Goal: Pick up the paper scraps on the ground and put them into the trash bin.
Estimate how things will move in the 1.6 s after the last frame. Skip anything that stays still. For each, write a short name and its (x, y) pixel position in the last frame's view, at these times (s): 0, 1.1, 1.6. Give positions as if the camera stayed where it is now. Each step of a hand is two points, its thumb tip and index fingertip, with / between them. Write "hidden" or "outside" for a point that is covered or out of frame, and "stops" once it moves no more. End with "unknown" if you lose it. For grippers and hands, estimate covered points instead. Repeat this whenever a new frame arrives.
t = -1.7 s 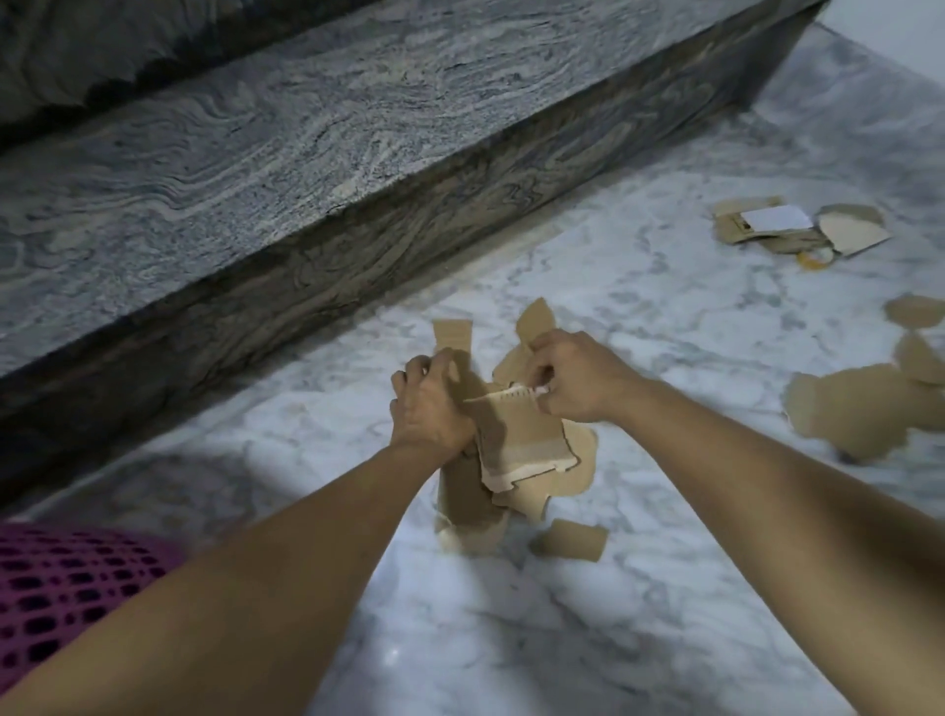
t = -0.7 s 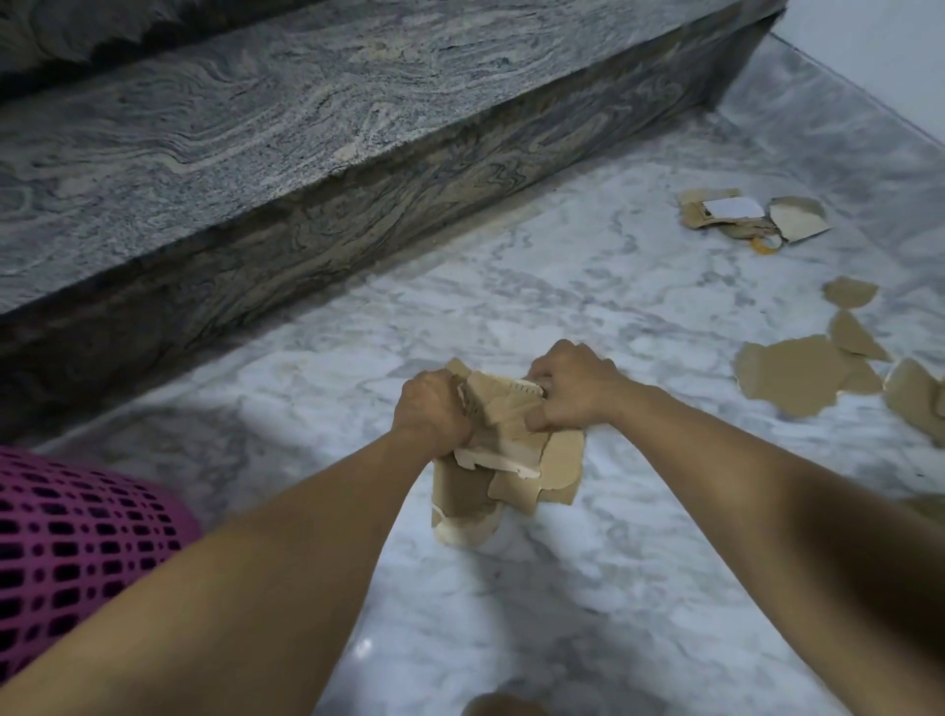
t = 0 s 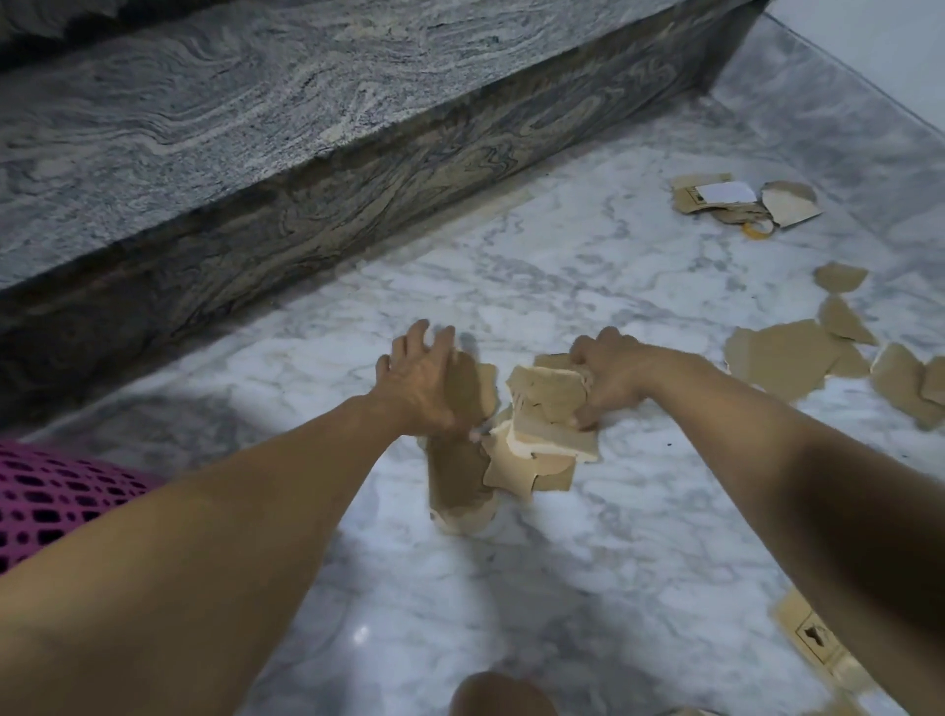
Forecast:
bunch of torn cardboard scraps: (509, 431) (493, 468) (476, 464)
left hand: (477, 435)/(452, 330) (434, 473)/(412, 408) (411, 454)/(377, 411)
right hand: (574, 427)/(577, 363) (532, 488)/(529, 419) (521, 506)/(520, 425)

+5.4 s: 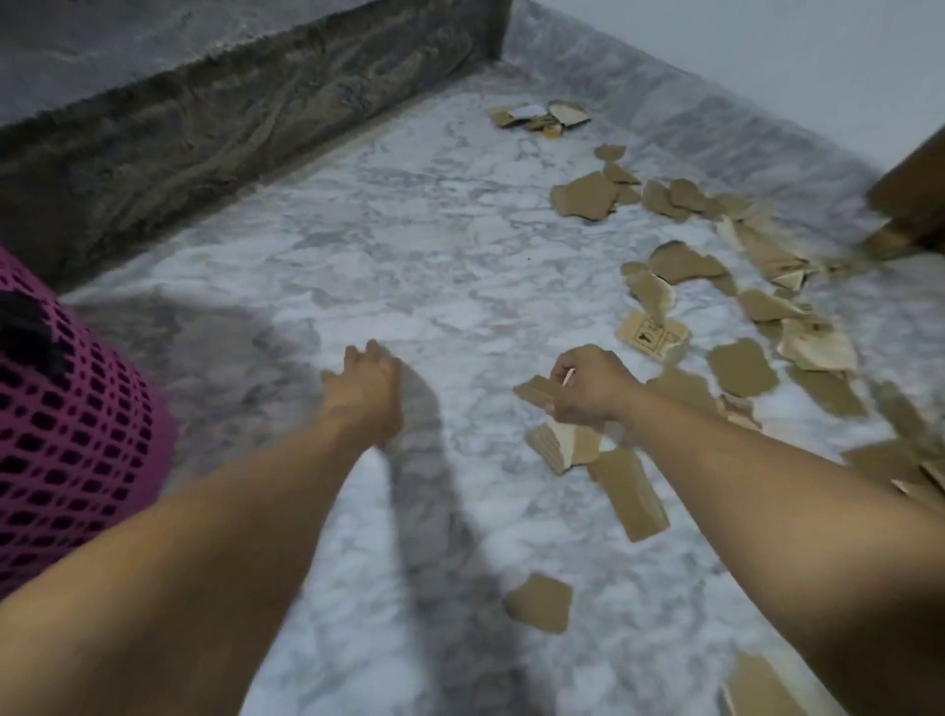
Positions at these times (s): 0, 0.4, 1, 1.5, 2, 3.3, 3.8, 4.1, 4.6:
pink trash bin with black liner: (66, 421) (66, 421) (66, 421) (66, 421) (66, 421) (66, 421) (66, 421) (66, 421) outside
small cardboard scrap: (536, 391) (615, 477) hidden hidden hidden hidden hidden hidden hidden
small handful of cardboard scraps: (598, 465) (598, 460) (617, 479) (613, 546) (581, 592) (499, 511) hidden hidden hidden
stack of pale cardboard scraps: hidden (789, 479) (762, 465) (687, 519) (674, 533) (596, 501) (348, 137) outside (624, 311)
left hand: (385, 415)/(385, 360) (560, 458)/(560, 439) (601, 460)/(576, 406) (636, 489)/(609, 434) (549, 597)/(560, 509) (451, 545)/(478, 508) outside unknown
right hand: (543, 410)/(553, 391) (609, 510)/(634, 487) (791, 449)/(811, 450) (694, 516)/(732, 500) (688, 548)/(700, 538) (600, 569)/(622, 543) (83, 170)/(196, 142) unknown

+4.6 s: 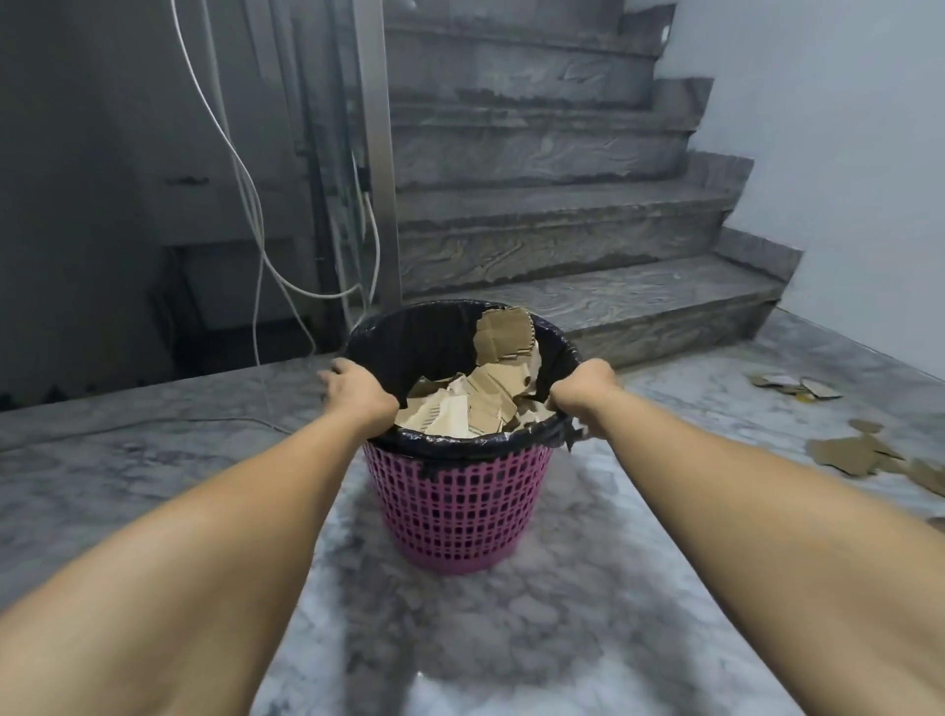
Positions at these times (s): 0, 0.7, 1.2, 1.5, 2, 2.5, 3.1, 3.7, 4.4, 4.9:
pink trash bin with black liner: (458, 450) (708, 454) (820, 543) (806, 529) stops
left hand: (381, 407)/(330, 364) (633, 388)/(627, 383) (773, 451)/(776, 453) (833, 449)/(776, 412) outside outside outside outside outside outside
right hand: (553, 403)/(560, 397) (918, 476)/(922, 465) outside outside outside outside outside outside outside outside

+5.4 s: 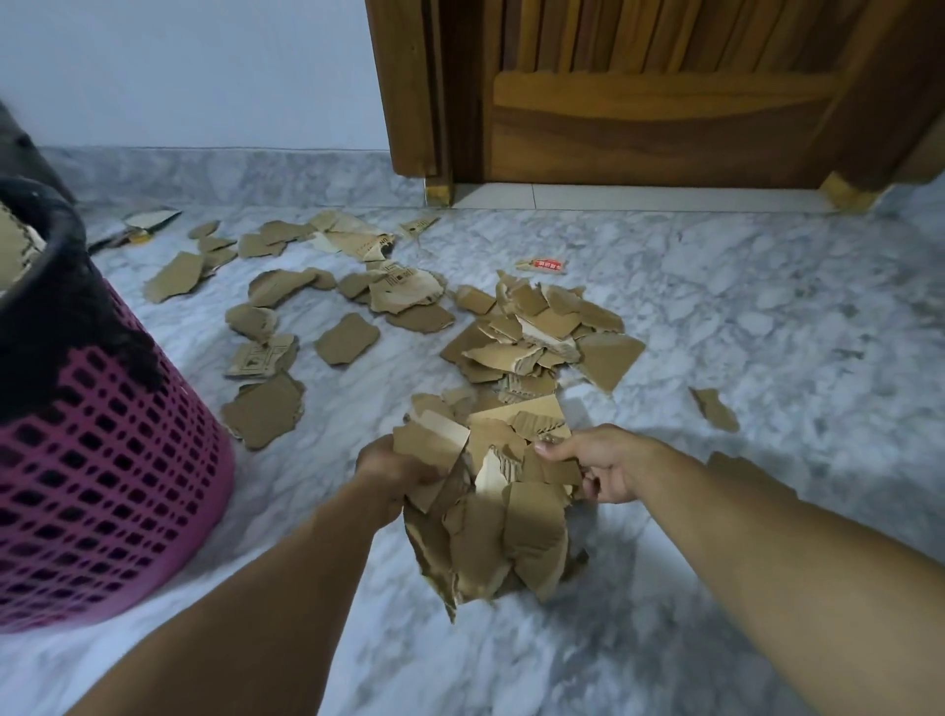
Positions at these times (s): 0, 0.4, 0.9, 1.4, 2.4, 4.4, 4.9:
large bunch of cardboard scraps: (484, 495) (431, 387) (16, 120) outside outside hidden hidden
narrow cardboard scrap: (715, 409) (715, 409) (715, 409) (715, 409) (715, 409) (715, 409) (686, 392)
oblong cardboard scrap: (746, 472) hidden hidden hidden hidden (740, 493) (704, 427)
left hand: (445, 479)/(431, 450) (363, 355)/(348, 331) outside outside outside (492, 433)/(416, 405) (487, 389)/(422, 375)
right hand: (529, 456)/(545, 461) (471, 337)/(493, 340) outside outside outside (733, 470)/(738, 442) (668, 399)/(708, 375)

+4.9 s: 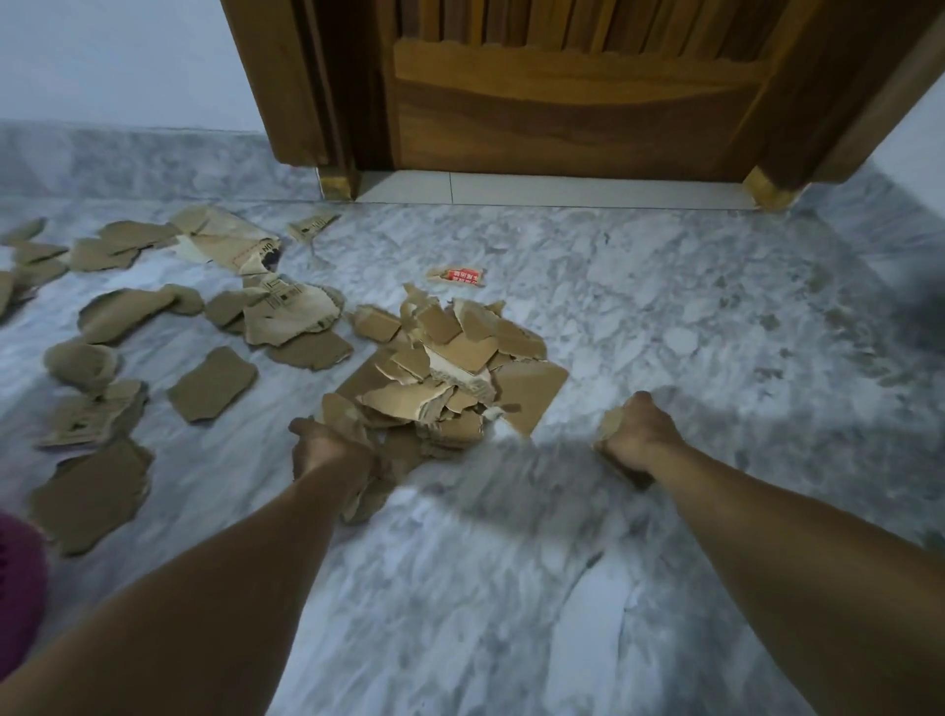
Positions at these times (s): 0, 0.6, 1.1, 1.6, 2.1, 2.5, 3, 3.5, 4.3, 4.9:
heap of brown cardboard scraps: (436, 376) (426, 378) (419, 386) (430, 408) (391, 411) (168, 352) hidden outside stops
triangular cardboard piece: (530, 393) (530, 393) (530, 393) (530, 393) (530, 393) (530, 393) (530, 393) (530, 393) (530, 393) (507, 402)
left hand: (384, 446)/(305, 431) (333, 371)/(334, 372) (379, 378)/(365, 388) (413, 411)/(405, 426) (356, 428)/(351, 433) (39, 376)/(42, 403) unknown
right hand: (591, 440)/(632, 407) (499, 343)/(522, 337) (462, 350)/(482, 337) (457, 377)/(449, 333) (442, 377)/(433, 364) (273, 258)/(282, 264) unknown

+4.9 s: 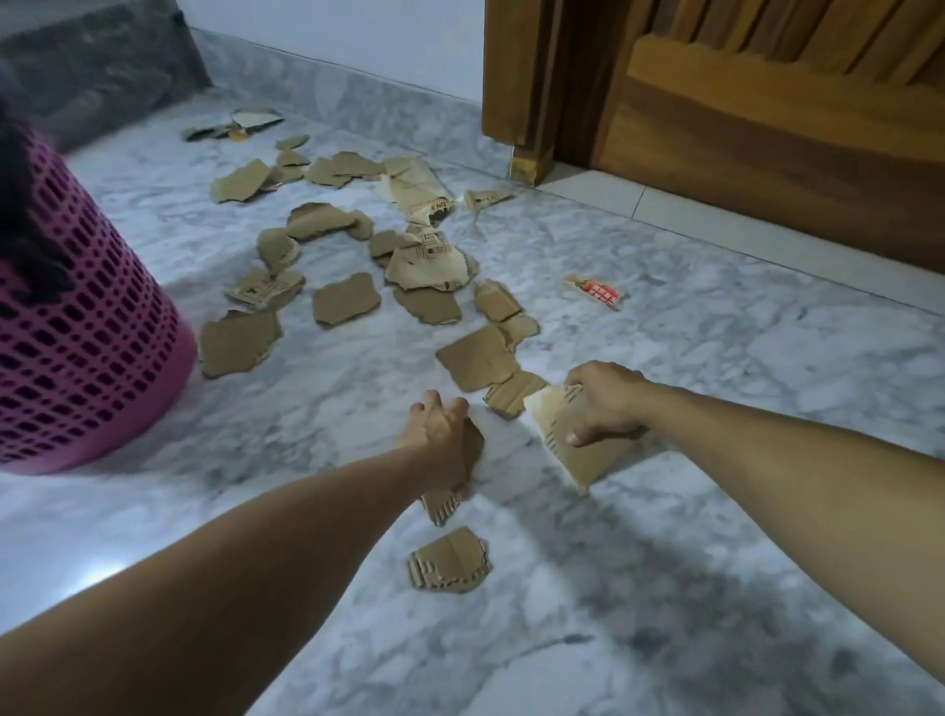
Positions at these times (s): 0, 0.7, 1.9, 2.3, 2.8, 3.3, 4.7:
triangular cardboard piece: (579, 435) (500, 390) (552, 393) (440, 254) outside outside hidden
ridged cardboard scraps: (450, 472) (385, 416) (440, 523) (297, 255) outside hidden hidden
rounded corrugated cardboard scrap: (449, 561) (449, 561) (425, 559) (298, 297) outside hidden hidden
red and white wrapper scrap: (596, 291) (596, 291) (596, 291) hidden hidden hidden (524, 290)
flat brown cardboard piece: (238, 341) (238, 341) (238, 341) (238, 341) (238, 341) (238, 341) (261, 360)
left hand: (460, 488)/(457, 419) (406, 423)/(395, 381) (442, 542)/(447, 481) (338, 273)/(325, 218) outside outside (290, 352)/(243, 326)
right hand: (564, 441)/(568, 381) (487, 399)/(464, 356) (532, 389)/(549, 368) (413, 235)/(439, 226) outside outside (533, 297)/(534, 295)

